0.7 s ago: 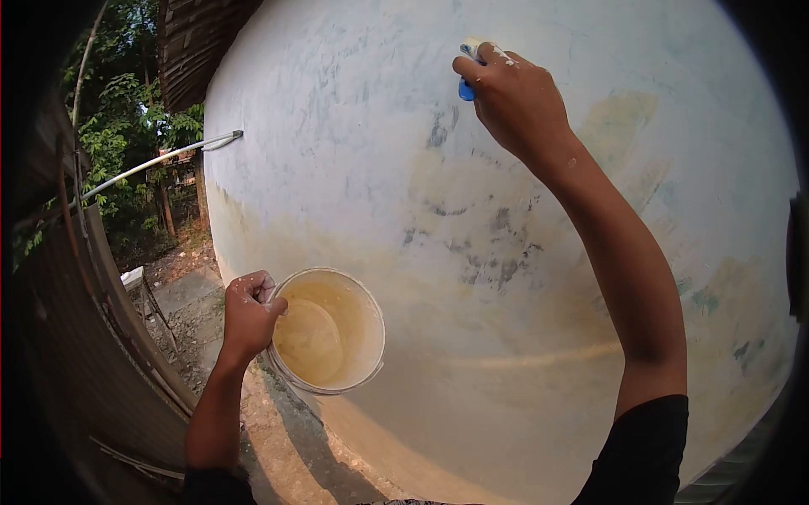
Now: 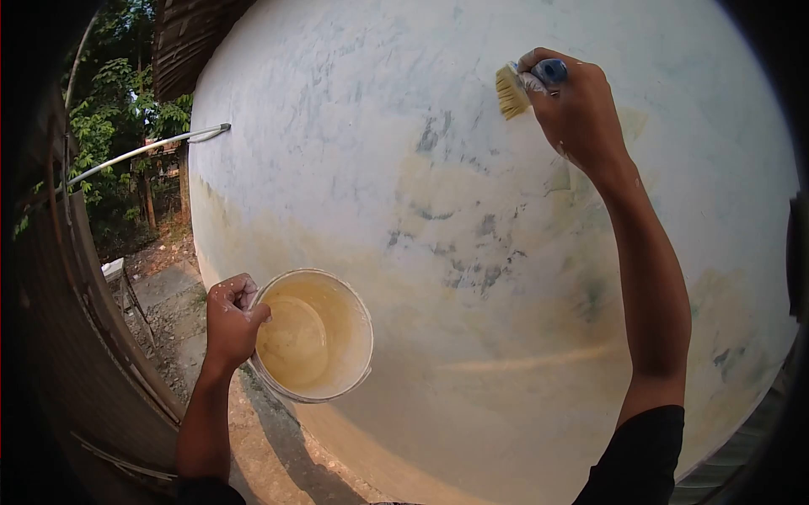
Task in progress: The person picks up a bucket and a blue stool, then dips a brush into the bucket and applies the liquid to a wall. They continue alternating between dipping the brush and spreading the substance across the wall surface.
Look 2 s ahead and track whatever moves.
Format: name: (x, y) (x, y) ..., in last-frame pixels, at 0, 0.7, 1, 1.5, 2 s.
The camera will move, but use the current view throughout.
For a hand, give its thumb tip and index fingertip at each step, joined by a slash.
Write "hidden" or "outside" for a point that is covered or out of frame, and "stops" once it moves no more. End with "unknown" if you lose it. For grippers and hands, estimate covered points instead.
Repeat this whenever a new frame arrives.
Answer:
white plastic paint bucket: (311, 335) (341, 374) (356, 391) (371, 409) (343, 430)
blue-handled paintbrush: (530, 82) (411, 354) (399, 402) (398, 422) (358, 434)
left hand: (264, 312)/(246, 310) (296, 359)/(284, 358) (321, 388)/(310, 387) (346, 412)/(338, 413) (318, 430)/(314, 431)
right hand: (530, 87)/(524, 76) (423, 373)/(406, 353) (414, 421)/(400, 402) (404, 433)/(398, 421) (367, 440)/(359, 434)

